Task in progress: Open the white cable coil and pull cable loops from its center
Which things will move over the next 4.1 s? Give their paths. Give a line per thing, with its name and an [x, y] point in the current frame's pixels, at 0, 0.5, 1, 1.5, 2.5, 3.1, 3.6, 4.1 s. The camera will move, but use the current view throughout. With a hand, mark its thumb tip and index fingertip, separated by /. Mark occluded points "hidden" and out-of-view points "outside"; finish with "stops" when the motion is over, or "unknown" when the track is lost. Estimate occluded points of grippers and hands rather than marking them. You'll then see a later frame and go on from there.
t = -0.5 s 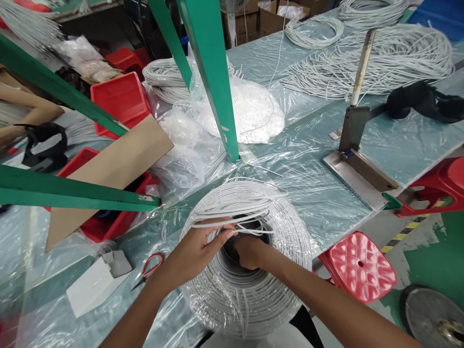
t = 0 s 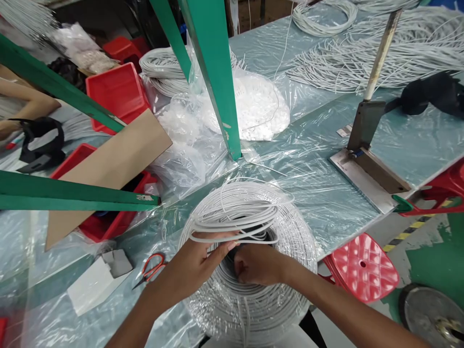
bunch of white cable loops: [233, 220] [236, 229] [238, 230] [236, 232] [241, 279] [241, 270] [241, 269] [239, 284]
left hand: [237, 244]/[241, 232] [234, 254]/[241, 240] [237, 257]/[242, 242] [236, 258]/[243, 235] [210, 300]/[216, 296] [236, 286]/[229, 254] [230, 276]/[230, 251] [224, 301]/[229, 286]
right hand: [244, 282]/[240, 281] [245, 293]/[244, 300] [255, 316]/[245, 315] [265, 297]/[253, 306] [264, 319]/[246, 309] [242, 283]/[239, 256] [246, 271]/[234, 265] [256, 288]/[241, 275]

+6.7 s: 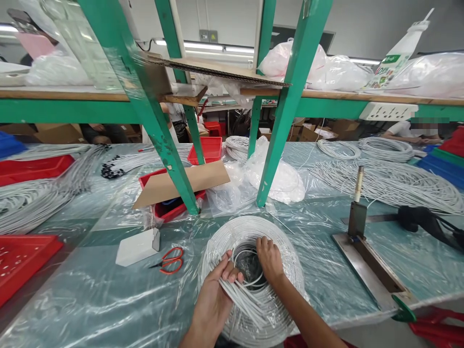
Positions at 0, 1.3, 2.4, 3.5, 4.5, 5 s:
bunch of white cable loops: [241, 295] [239, 293] [239, 288] [238, 281] [235, 272] [235, 273]
left hand: [228, 257]/[230, 253] [229, 257]/[232, 252] [230, 255]/[235, 251] [236, 253]/[235, 252] [239, 246]/[237, 248] [239, 246]/[237, 247]
right hand: [265, 245]/[259, 246] [261, 257]/[254, 256] [252, 263]/[254, 249] [249, 272]/[250, 262] [260, 251]/[253, 245] [264, 253]/[257, 257]

